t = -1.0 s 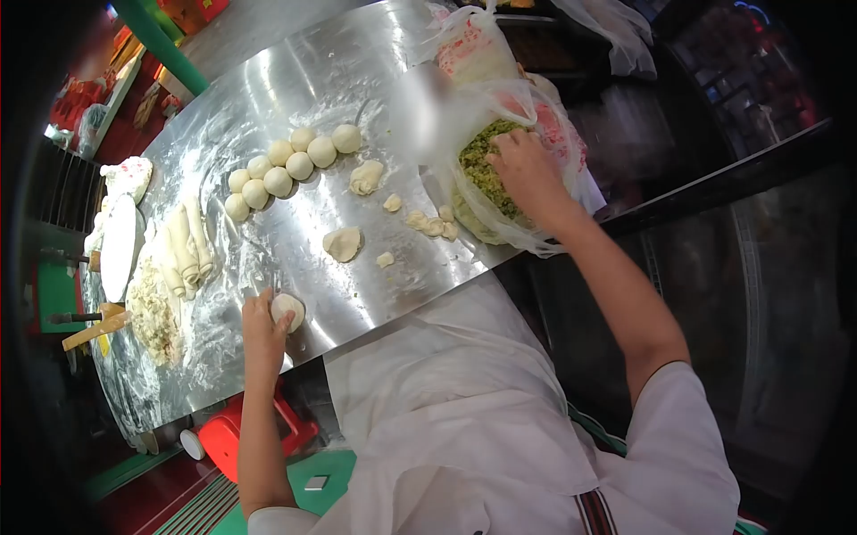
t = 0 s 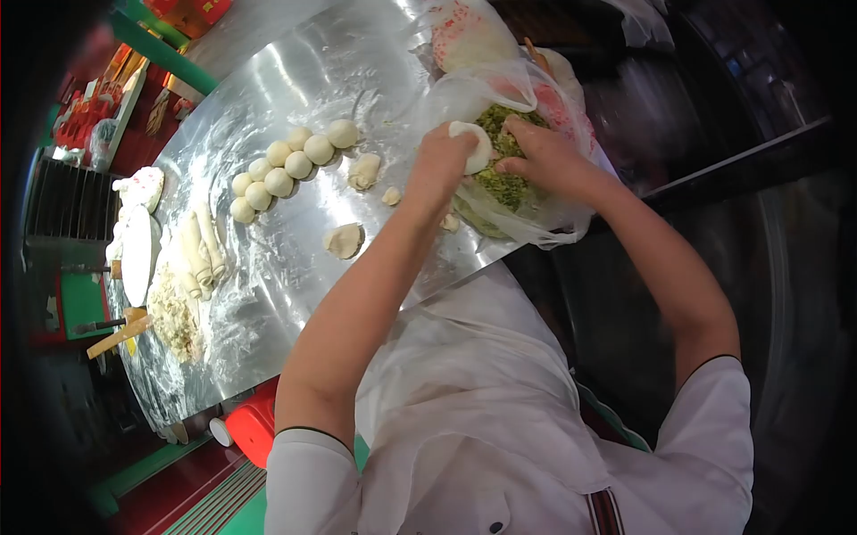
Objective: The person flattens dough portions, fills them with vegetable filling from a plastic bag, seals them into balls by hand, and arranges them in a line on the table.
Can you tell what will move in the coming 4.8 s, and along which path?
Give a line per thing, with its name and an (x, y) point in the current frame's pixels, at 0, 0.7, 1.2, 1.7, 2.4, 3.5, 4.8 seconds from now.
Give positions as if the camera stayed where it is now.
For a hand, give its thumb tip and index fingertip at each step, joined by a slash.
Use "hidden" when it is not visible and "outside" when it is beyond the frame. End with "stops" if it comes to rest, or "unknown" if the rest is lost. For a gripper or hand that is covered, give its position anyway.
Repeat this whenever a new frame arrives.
round dough wrapper / filled bun: (470, 146) (475, 147) (482, 146) (492, 142) (501, 159) (350, 213) (331, 127)
left hand: (475, 136)/(482, 136) (494, 139)/(491, 130) (473, 119)/(490, 115) (487, 124)/(501, 130) (486, 143)/(500, 143) (290, 201)/(326, 178) (409, 100)/(392, 77)
right hand: (504, 163)/(505, 137) (519, 145)/(518, 132) (496, 173)/(495, 120) (483, 169)/(493, 112) (489, 151)/(483, 129) (292, 185)/(298, 160) (609, 183)/(617, 167)

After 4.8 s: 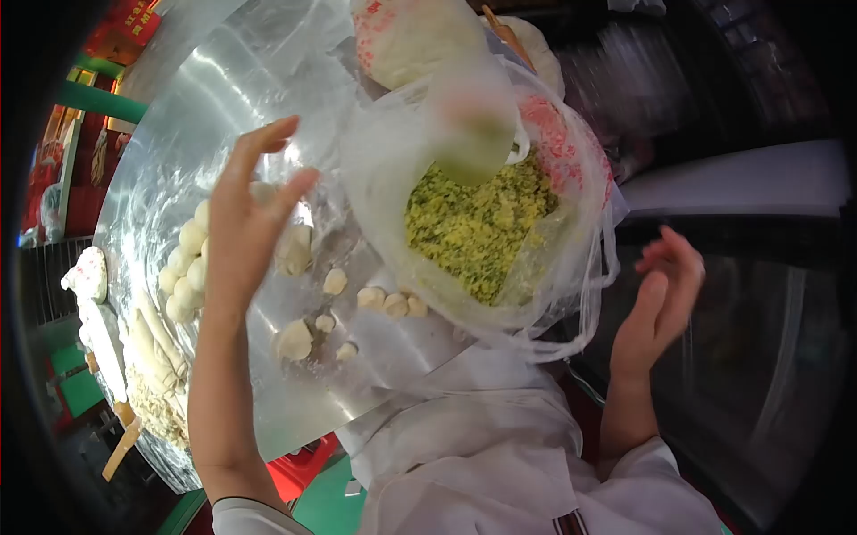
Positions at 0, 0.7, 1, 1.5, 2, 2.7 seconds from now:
plastic bag of green vegetable filling: (482, 214) (477, 190) (462, 181) (468, 205) (476, 213) (476, 213)
left hand: (318, 169)/(289, 126) (319, 151)/(328, 146) (357, 157)/(362, 153) (379, 136)/(372, 134) (292, 349)/(278, 321) (289, 384)/(260, 357)
right hand: (635, 273)/(646, 238) (546, 244)/(548, 213) (542, 234)/(544, 210) (565, 236)/(562, 211) (672, 282)/(670, 239) (343, 361)/(337, 356)

